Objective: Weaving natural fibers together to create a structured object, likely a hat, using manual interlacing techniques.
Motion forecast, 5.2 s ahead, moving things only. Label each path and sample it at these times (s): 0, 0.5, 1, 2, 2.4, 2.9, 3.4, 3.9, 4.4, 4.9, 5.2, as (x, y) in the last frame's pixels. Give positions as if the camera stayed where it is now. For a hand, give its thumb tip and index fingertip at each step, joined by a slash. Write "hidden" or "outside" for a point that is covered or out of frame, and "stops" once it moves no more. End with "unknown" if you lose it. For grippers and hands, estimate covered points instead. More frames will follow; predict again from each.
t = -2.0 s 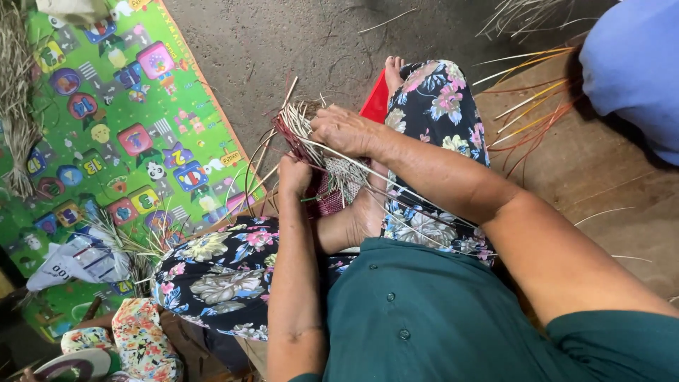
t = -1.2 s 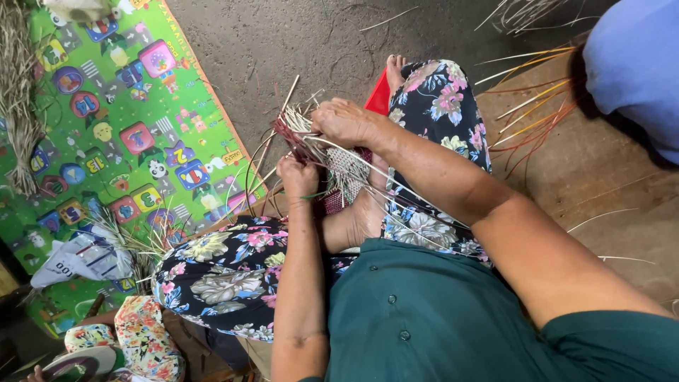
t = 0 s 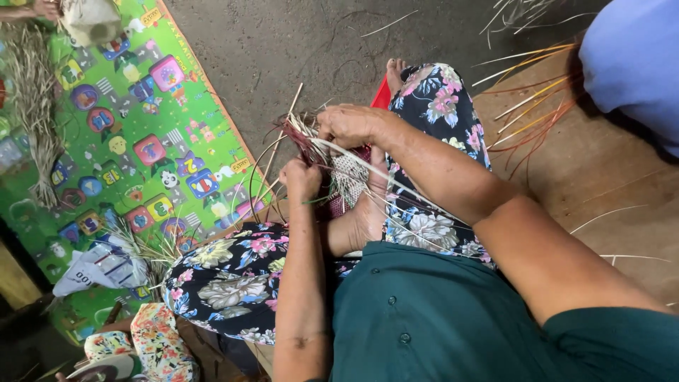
right hand: (330, 151)/(326, 148) (327, 145)/(325, 143) (325, 141)/(315, 145) (321, 141)/(327, 137) (333, 151)/(330, 147) (322, 141)/(324, 138) (322, 135)/(321, 136) (328, 138)/(321, 140) stops

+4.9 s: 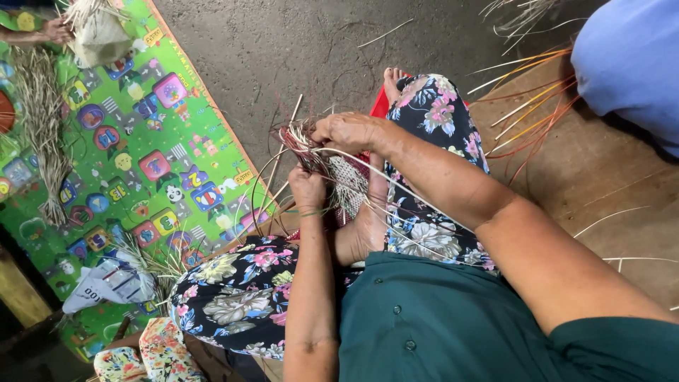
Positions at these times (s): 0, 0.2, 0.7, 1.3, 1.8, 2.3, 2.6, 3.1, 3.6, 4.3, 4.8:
maroon and cream woven hat piece with loose fibers: (336, 177) (336, 177) (337, 178) (338, 178) (339, 179) (339, 180) (337, 180) (334, 184) (329, 187) (318, 200) (317, 198)
left hand: (313, 171)/(318, 170) (313, 168)/(320, 167) (317, 165)/(319, 164) (315, 171)/(322, 167) (315, 169)/(320, 165) (314, 166)/(320, 164) (313, 166)/(321, 164) (306, 162)/(314, 159) (307, 153)/(297, 150) (281, 152)/(276, 152) (270, 149)/(263, 135)
right hand: (325, 151)/(322, 149) (331, 150)/(329, 149) (321, 145)/(325, 147) (329, 148)/(324, 150) (323, 147)/(317, 149) (324, 151)/(320, 151) (329, 154)/(327, 154) (298, 156)/(292, 154) (299, 183)/(319, 156) (307, 206)/(318, 184) (333, 215)/(332, 195)

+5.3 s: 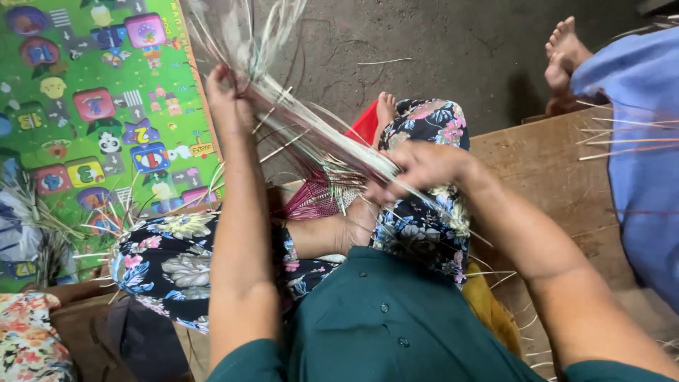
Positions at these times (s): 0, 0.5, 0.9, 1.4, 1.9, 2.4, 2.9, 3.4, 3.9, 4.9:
maroon and cream woven hat piece with loose fibers: (330, 177) (341, 172) (338, 178) (351, 174) (335, 169) (334, 169) (331, 168) (347, 156) (332, 157) (333, 158)
left hand: (245, 99)/(228, 71) (223, 34)/outside (140, 60)/(95, 58) (369, 162)/(368, 136) (307, 169)/(290, 162) (315, 172)/(302, 177) (292, 160)/(286, 157) (364, 167)/(365, 143) (389, 195)/(377, 162) (389, 196)/(378, 162)
right hand: (390, 201)/(371, 194) (449, 179)/(397, 167) (522, 275)/(501, 275) (535, 276)/(534, 283) (335, 136)/(332, 118) (339, 139)/(329, 116) (361, 116)/(362, 99) (361, 115)/(354, 104) (352, 121)/(346, 112) (343, 125)/(339, 124)

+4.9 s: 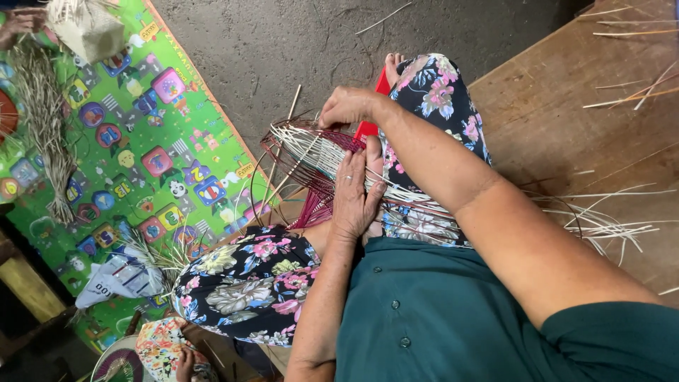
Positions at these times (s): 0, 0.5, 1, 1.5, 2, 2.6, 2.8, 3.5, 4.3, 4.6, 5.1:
maroon and cream woven hat piece with loose fibers: (320, 164) (319, 165) (319, 164) (319, 164) (318, 165) (317, 163) (319, 163) (332, 165) (331, 163) (337, 169) (333, 163)
left hand: (385, 185)/(365, 152) (385, 185)/(367, 152) (386, 185)/(368, 152) (384, 186)/(367, 154) (384, 184)/(365, 152) (374, 187)/(362, 153) (365, 185)/(358, 152) (324, 141)/(319, 139) (321, 139)/(317, 137) (323, 137)/(317, 141) (308, 140)/(307, 145)
right hand: (323, 125)/(321, 124) (318, 129)/(308, 126) (306, 133)/(300, 123) (312, 132)/(307, 122) (323, 67)/(325, 75) (312, 120)/(327, 130) (311, 127)/(321, 132) (312, 122)/(315, 124) (312, 111)/(315, 113) (296, 162)/(295, 161) (314, 134)/(322, 135)

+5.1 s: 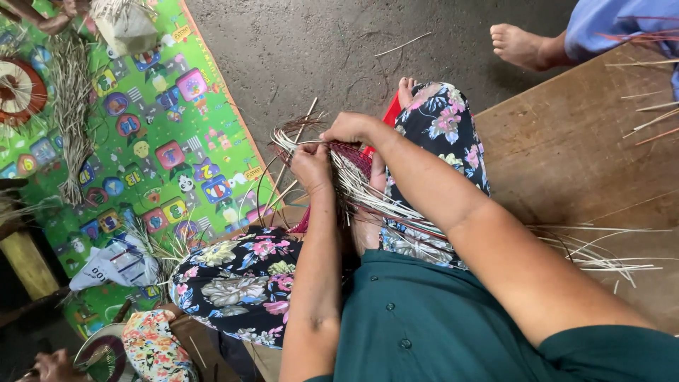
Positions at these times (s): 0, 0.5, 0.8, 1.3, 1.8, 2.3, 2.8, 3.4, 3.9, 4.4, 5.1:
maroon and cream woven hat piece with loose fibers: (342, 170) (342, 168) (345, 169) (344, 169) (343, 171) (343, 174) (342, 171) (343, 172) (343, 169) (326, 194) (335, 174)
left hand: (321, 145)/(318, 150) (331, 144)/(312, 145) (334, 143)/(331, 143) (325, 144)/(323, 148) (336, 146)/(324, 144) (327, 145)/(327, 146) (320, 145)/(307, 147) (329, 149)/(329, 151) (318, 143)/(308, 144) (303, 154)/(307, 158) (313, 194)/(315, 194)
right hand: (326, 140)/(335, 142) (346, 65)/(342, 72) (320, 63)/(320, 61) (329, 138)/(338, 138) (340, 67)/(334, 75) (288, 150)/(290, 153) (324, 106)/(326, 117) (297, 134)/(305, 141) (328, 114)/(330, 123) (275, 206)/(276, 204) (329, 134)/(328, 131)

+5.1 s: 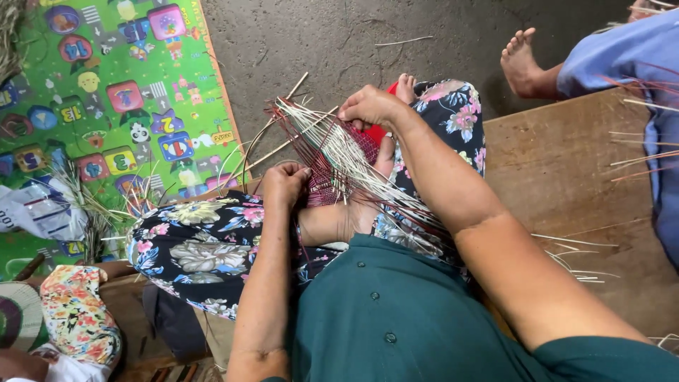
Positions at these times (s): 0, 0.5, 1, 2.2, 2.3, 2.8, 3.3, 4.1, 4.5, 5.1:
maroon and cream woven hat piece with loose fibers: (335, 158) (335, 160) (332, 157) (335, 157) (335, 157) (334, 161) (320, 174) (336, 163) (243, 137) (339, 222)
left hand: (306, 174)/(307, 174) (307, 171)/(310, 170) (276, 155)/(290, 157) (318, 193)/(314, 189) (321, 200)/(318, 196) (310, 240)/(303, 236) (311, 262)/(309, 254) (318, 304)/(308, 279) outside (287, 380)/(276, 363)
right hand: (341, 115)/(339, 113) (337, 120)/(337, 120) (338, 119)/(337, 117) (335, 117)/(335, 115) (335, 117)/(335, 114) (364, 135)/(351, 115) (235, 94)/(239, 89) (368, 149)/(361, 136) (295, 129)/(275, 120) (448, 230)/(413, 210)

